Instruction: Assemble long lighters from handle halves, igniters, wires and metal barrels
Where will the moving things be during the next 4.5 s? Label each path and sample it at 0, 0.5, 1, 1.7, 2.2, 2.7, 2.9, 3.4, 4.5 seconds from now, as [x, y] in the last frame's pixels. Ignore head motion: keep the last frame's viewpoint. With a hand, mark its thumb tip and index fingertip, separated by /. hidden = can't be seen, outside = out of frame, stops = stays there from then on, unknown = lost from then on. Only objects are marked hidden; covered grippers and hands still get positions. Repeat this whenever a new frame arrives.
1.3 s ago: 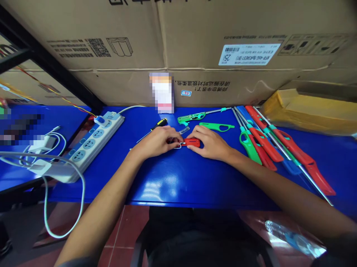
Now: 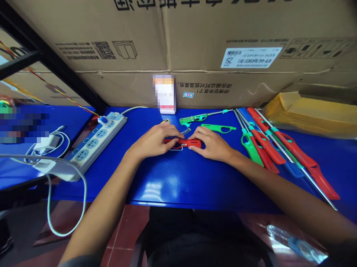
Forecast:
small teal plastic lighter part: [190, 119] [190, 119] [190, 119] [182, 131] [175, 140] [180, 149] [177, 148] [175, 148] [180, 147]
small clear gas tank: [186, 131] [186, 131] [186, 131] [186, 131] [186, 131] [186, 131] [182, 133] [177, 133] [177, 129]
left hand: [178, 140]/[185, 142] [171, 140]/[176, 145] [171, 141]/[171, 140] [185, 125]/[186, 125] [174, 137]/[177, 138] [177, 147]/[182, 149] [175, 146]/[180, 148] [173, 147]/[177, 149] [177, 145]/[180, 146]

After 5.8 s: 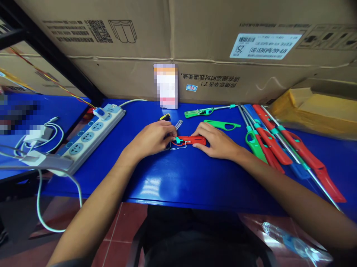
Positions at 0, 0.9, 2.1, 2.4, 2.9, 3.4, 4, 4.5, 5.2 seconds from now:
left hand: [172, 136]/[175, 140] [177, 139]/[177, 141] [177, 138]/[179, 141] [178, 138]/[178, 140] [179, 140]/[180, 142] [179, 139]/[181, 142] [181, 143]/[183, 142] [181, 140]/[183, 141] [182, 144]/[181, 139]

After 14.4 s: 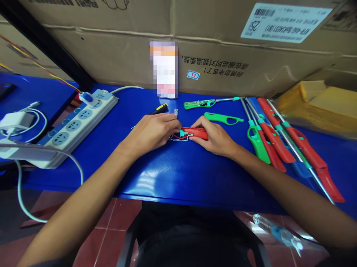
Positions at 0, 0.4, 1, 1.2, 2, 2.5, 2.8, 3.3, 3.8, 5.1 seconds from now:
small clear gas tank: [176, 113] [176, 113] [176, 113] [176, 113] [176, 113] [176, 113] [176, 113] [176, 113] [176, 118] [196, 130]
left hand: [176, 128]/[179, 131] [175, 126]/[179, 131] [178, 128]/[179, 131] [180, 128]/[179, 130] [185, 138]/[182, 135] [185, 138]/[182, 138] [186, 138]/[191, 135] [175, 124]/[170, 128] [175, 114]/[172, 116] [162, 138]/[162, 138]
right hand: [189, 138]/[192, 131] [191, 137]/[194, 130] [191, 137]/[194, 130] [190, 138]/[194, 130] [190, 139]/[190, 134] [190, 139]/[189, 132] [191, 139]/[189, 131] [196, 139]/[188, 130] [194, 139]/[188, 131] [199, 131]/[197, 132]

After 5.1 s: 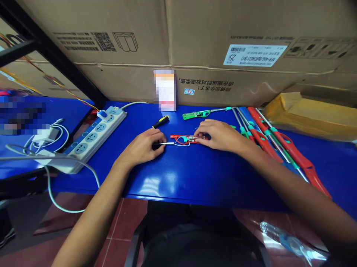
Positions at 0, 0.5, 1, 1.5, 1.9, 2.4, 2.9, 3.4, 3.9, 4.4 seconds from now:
red lighter handle half with wired metal barrel: [190, 139] [190, 140] [191, 140] [194, 139] [194, 138] [195, 139] [198, 139] [196, 140] [194, 140] [193, 139]
left hand: [165, 145]/[165, 146] [166, 146]/[166, 145] [166, 146]/[166, 145] [186, 137]/[189, 136] [187, 137]/[187, 138] [195, 142]/[197, 137] [195, 142]/[198, 140] [190, 138]/[195, 138] [180, 134]/[188, 136] [183, 138]/[189, 138]
right hand: [196, 139]/[194, 139] [195, 138]/[190, 139] [197, 137]/[192, 137] [197, 137]/[193, 136] [197, 138]/[192, 136] [200, 144]/[198, 138] [202, 143]/[199, 139] [201, 143]/[198, 138] [201, 144]/[195, 139] [197, 138]/[196, 138]

